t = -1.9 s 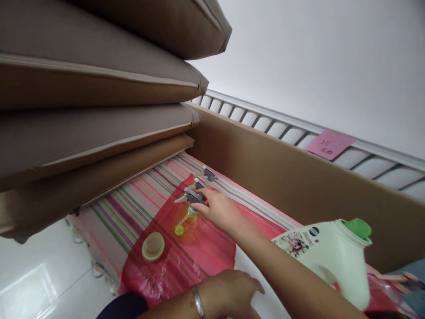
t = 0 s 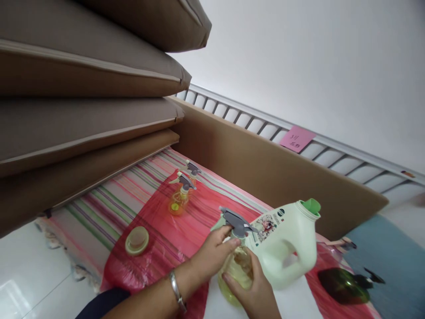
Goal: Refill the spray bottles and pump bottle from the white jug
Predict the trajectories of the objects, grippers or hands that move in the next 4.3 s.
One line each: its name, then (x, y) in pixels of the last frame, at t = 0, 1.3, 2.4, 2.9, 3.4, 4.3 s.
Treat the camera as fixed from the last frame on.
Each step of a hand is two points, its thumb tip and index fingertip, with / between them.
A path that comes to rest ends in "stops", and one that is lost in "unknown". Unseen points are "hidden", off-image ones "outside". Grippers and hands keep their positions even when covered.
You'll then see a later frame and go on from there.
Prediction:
white detergent jug: (286, 244) (286, 244) (286, 244) (290, 250) (309, 277) outside
yellow spray bottle: (236, 275) (237, 269) (244, 270) (244, 270) (244, 270) (251, 268)
grey and green trigger spray head: (234, 222) (209, 219) (207, 230) (205, 228) (213, 235) (234, 270)
left hand: (244, 240)/(249, 232) (224, 216)/(220, 216) (231, 231)/(241, 238) (230, 227)/(243, 240) (239, 241)/(253, 254) (256, 287)/(266, 274)
right hand: (227, 268)/(239, 245) (234, 283)/(242, 252) (303, 288)/(308, 280) (306, 250)/(302, 257) unknown

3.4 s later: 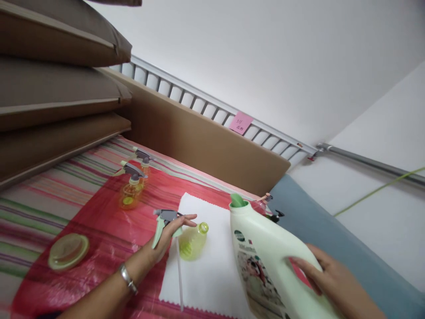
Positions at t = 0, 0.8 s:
white detergent jug: (241, 228) (269, 272)
grey and green trigger spray head: (166, 220) (187, 245)
left hand: (184, 218)/(197, 226) (200, 252)/(209, 239)

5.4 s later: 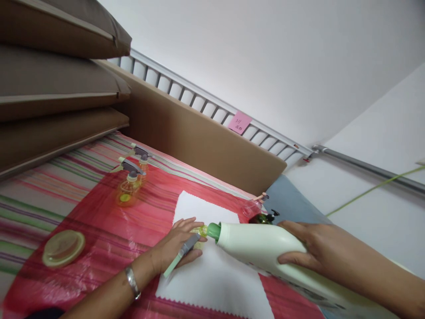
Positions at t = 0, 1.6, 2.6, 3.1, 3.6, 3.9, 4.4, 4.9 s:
white detergent jug: hidden (277, 277) (236, 216) stops
yellow spray bottle: (199, 237) (197, 237) (191, 241) stops
grey and green trigger spray head: (188, 245) (186, 244) (168, 241) (161, 263) (211, 214) (228, 197) (206, 228) (200, 225)
left hand: (200, 256)/(207, 241) (199, 252)/(206, 238) (191, 242)/(198, 233) (196, 241)/(204, 226) unknown

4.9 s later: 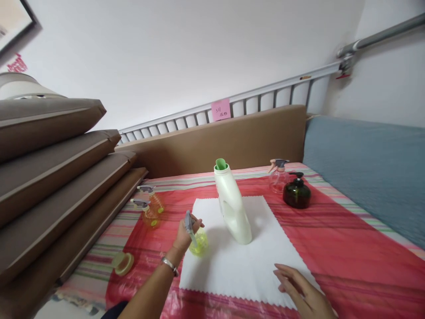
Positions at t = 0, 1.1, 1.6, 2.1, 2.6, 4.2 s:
yellow spray bottle: (199, 241) (192, 241) (207, 275) (230, 284) (230, 275) (226, 294)
grey and green trigger spray head: (189, 224) (168, 224) (146, 243) (179, 238) stops
left hand: (201, 219)/(202, 226) (184, 216)/(184, 221) (175, 228)/(182, 231) (205, 230)/(208, 239) (203, 225)/(206, 239) (204, 232)/(207, 245)
right hand: (281, 277)/(277, 268) (192, 253)/(197, 225) (222, 274)/(220, 248) (246, 266)/(225, 269) (250, 293)/(235, 253) (244, 281)/(210, 280)

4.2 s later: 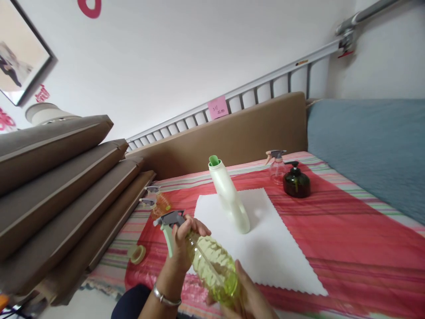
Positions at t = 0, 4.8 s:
yellow spray bottle: (215, 270) (268, 216)
grey and green trigger spray head: (171, 222) (277, 185)
yellow spray bottle: (158, 209) (151, 315)
grey and green trigger spray head: (147, 203) (112, 273)
left hand: (191, 219)/(194, 229) (113, 288)/(118, 294)

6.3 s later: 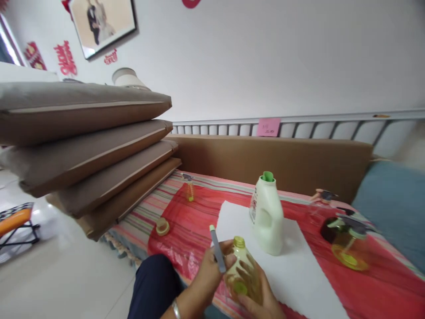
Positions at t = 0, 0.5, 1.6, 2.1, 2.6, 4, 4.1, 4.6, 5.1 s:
white detergent jug: (267, 215) (267, 215) (290, 232) (332, 290) (322, 271) (319, 257) stops
yellow spray bottle: (243, 273) (239, 254) (235, 252) (236, 255) (236, 257) (238, 259) stops
grey and green trigger spray head: (218, 251) (230, 242) (224, 237) (226, 237) (228, 237) (230, 239) stops
left hand: (238, 258)/(238, 244) (241, 252)/(237, 239) (239, 249)/(232, 236) (240, 250)/(234, 239) (239, 252)/(235, 244) (241, 253)/(236, 246) stops
right hand: (240, 286)/(245, 257) (232, 262)/(239, 237) (293, 218)/(299, 225) (316, 264)/(318, 256) (305, 257)/(306, 247) (297, 246)/(300, 237) stops

